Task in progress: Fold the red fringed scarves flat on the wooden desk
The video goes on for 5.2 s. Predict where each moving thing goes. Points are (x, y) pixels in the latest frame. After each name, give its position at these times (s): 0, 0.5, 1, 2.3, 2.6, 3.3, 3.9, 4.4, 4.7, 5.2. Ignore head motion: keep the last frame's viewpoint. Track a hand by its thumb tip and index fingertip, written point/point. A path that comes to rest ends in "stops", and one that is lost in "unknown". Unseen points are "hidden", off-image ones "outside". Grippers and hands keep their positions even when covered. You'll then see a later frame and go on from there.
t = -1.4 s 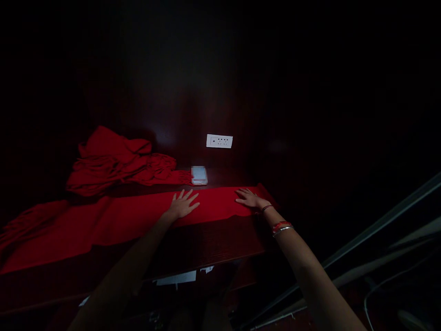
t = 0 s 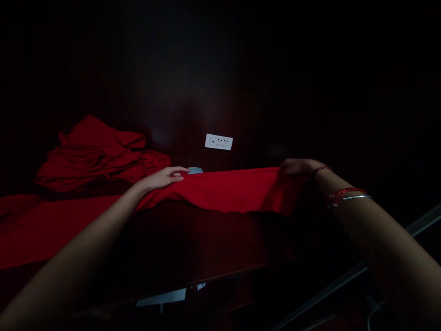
red fringed scarf: (165, 193) (189, 176) (167, 179) (140, 188) (149, 200) (150, 200) (147, 200) (137, 205) (147, 229) (169, 219)
left hand: (183, 176)/(189, 171) (189, 164)/(194, 164) (211, 199)/(213, 193) unknown
right hand: (284, 174)/(279, 176) (260, 178)/(259, 179) (259, 179)/(258, 181) (225, 216)/(223, 205) (230, 215)/(227, 205) (225, 198)/(217, 198) (225, 215)/(227, 197) (243, 179)/(237, 175) (197, 245)/(185, 243) (217, 195)/(218, 196)

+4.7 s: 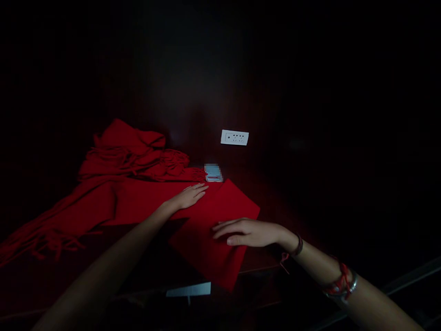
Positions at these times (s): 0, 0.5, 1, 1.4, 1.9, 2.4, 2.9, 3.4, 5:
red fringed scarf: (183, 219) (194, 213) (194, 198) (192, 198) (193, 202) (200, 205) (200, 205) (208, 209) hidden
left hand: (205, 192)/(208, 186) (202, 200)/(200, 197) (192, 197)/(189, 189) unknown
right hand: (227, 237)/(213, 236) (236, 190)/(238, 192) (230, 196)/(229, 182) (217, 196)/(213, 197) (219, 198)/(220, 186) (216, 200)/(218, 189) (235, 191)/(235, 183) (245, 193)/(243, 189) (173, 219)/(170, 207)

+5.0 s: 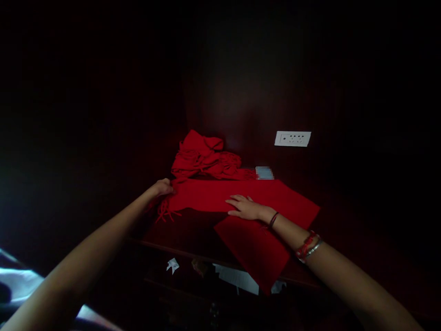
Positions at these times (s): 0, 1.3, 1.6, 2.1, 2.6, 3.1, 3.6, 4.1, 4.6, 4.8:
red fringed scarf: hidden (254, 220) (257, 219) (260, 220) (262, 219) (262, 217) (263, 210) stops
right hand: (229, 212)/(226, 201) (256, 207)/(252, 210) (260, 200)/(256, 202) (263, 193)/(260, 194) (258, 191)/(258, 194) (253, 193)/(253, 194) (268, 192)/(265, 190) (271, 204)/(262, 200) (262, 194)/(258, 190) (262, 203)/(261, 198)

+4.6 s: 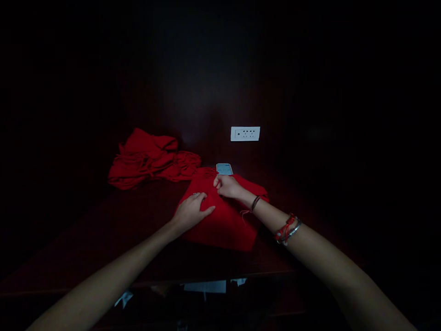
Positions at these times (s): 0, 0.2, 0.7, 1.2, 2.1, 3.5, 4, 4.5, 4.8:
red fringed scarf: (222, 211) (220, 211) (220, 211) (238, 223) (246, 220) (228, 217) (233, 226) (227, 223) (235, 230)
left hand: (212, 205)/(207, 199) (207, 200)/(203, 205) (198, 191)/(198, 188) (213, 204)/(214, 199) (219, 187)/(215, 182) (211, 192)/(206, 196) (205, 187)/(203, 181) (203, 177)/(201, 179) unknown
right hand: (219, 191)/(214, 187) (219, 201)/(217, 196) (234, 199)/(230, 202) (285, 225)/(272, 201) (269, 209)/(268, 198) (266, 198)/(262, 182) (265, 215)/(260, 189) (255, 205)/(249, 187) (279, 214)/(270, 193)

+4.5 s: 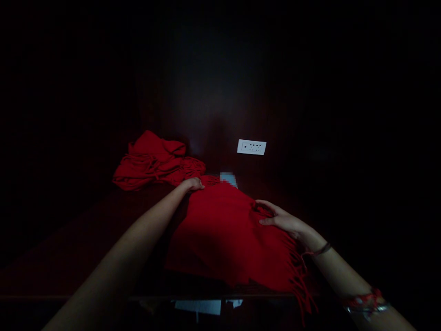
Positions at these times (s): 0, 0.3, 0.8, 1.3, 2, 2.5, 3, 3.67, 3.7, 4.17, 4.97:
red fringed scarf: (229, 236) (237, 244) (233, 241) (226, 240) (234, 239) (235, 243) (233, 242) (234, 237) (235, 238) (246, 238) (241, 238)
right hand: (260, 220)/(254, 201) (284, 232)/(275, 209) (268, 234)/(260, 210) (229, 194)/(232, 186) (242, 191)/(243, 182) (241, 195)/(236, 191) (245, 177)/(243, 178) (266, 242)/(265, 221) (268, 246)/(266, 225) (285, 239)/(282, 223) (275, 242)/(270, 225)

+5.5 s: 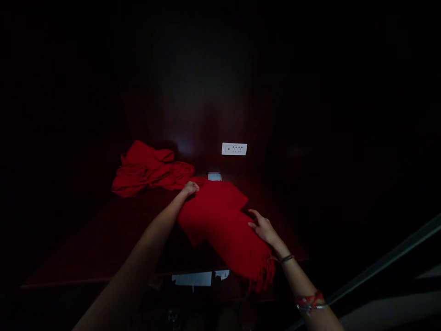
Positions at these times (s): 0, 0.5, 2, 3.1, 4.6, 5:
red fringed scarf: (222, 224) (220, 222) (212, 223) (209, 224) (221, 228) (222, 232)
right hand: (250, 222)/(247, 209) (248, 216)/(244, 205) (218, 196)/(218, 199) unknown

